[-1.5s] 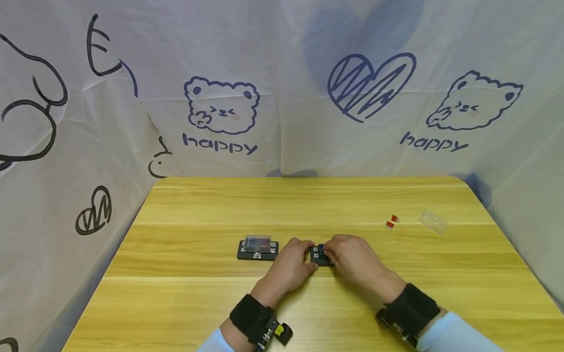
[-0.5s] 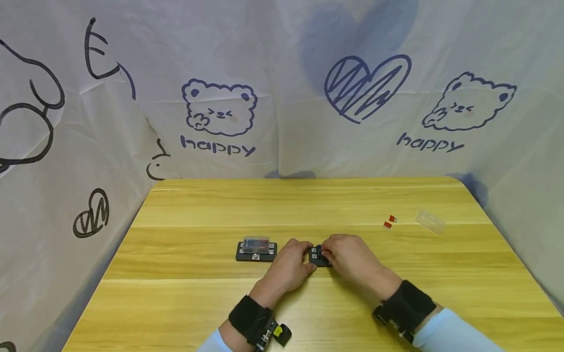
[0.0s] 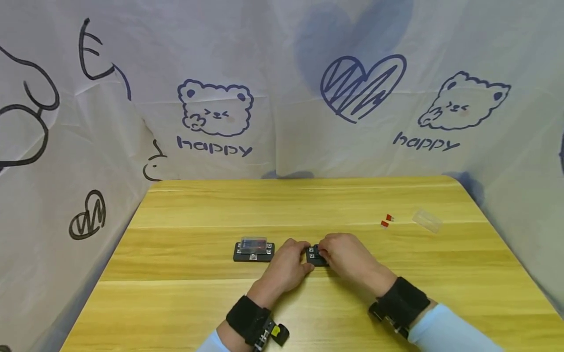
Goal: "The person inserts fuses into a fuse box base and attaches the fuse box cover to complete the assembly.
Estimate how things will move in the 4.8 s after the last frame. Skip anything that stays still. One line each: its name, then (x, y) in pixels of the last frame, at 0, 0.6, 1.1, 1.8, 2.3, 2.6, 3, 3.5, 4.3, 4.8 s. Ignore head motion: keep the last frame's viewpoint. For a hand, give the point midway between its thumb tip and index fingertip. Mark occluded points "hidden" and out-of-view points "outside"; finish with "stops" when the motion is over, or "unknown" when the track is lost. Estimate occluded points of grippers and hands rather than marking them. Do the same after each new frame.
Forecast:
red blade fuse: (384, 224) (384, 224) (384, 224) (384, 223) (383, 224) (382, 225) (360, 226) (335, 241) (334, 245) (334, 245)
right hand: (318, 249) (317, 248) (319, 245) (377, 218) (375, 222) (375, 223) (354, 226) (331, 237) (329, 241) (329, 241)

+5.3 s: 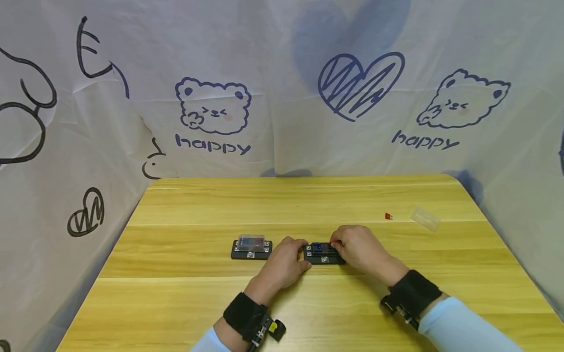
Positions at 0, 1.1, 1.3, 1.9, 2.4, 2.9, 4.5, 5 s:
red blade fuse: (388, 216) (388, 216) (388, 216) (386, 214) (385, 213) (385, 212) (338, 240) (331, 248)
right hand: (327, 240) (330, 240) (337, 237) (368, 217) (378, 214) (380, 216) (335, 236) (328, 245)

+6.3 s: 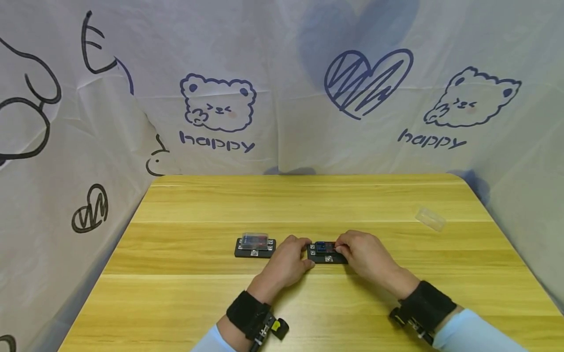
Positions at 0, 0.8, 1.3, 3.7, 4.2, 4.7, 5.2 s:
clear plastic fuse box cover: (431, 218) (431, 218) (431, 218) (369, 224) (338, 235) (330, 242) (329, 245)
right hand: (332, 244) (332, 244) (337, 240) (367, 219) (337, 233) (328, 237) (327, 240)

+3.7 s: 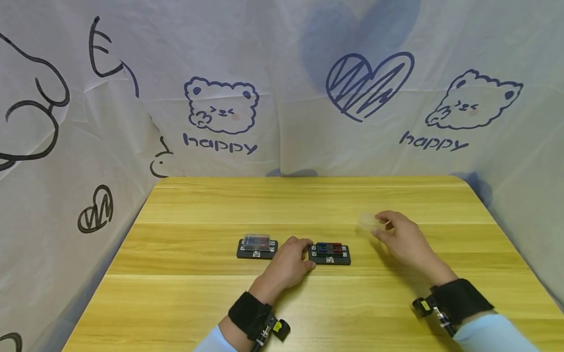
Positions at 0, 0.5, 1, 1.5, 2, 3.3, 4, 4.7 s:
clear plastic fuse box cover: (370, 225) (340, 236) (331, 243) (331, 246) (330, 247) (330, 247) (331, 247) hidden
right hand: (368, 220) (339, 234) (329, 238) stops

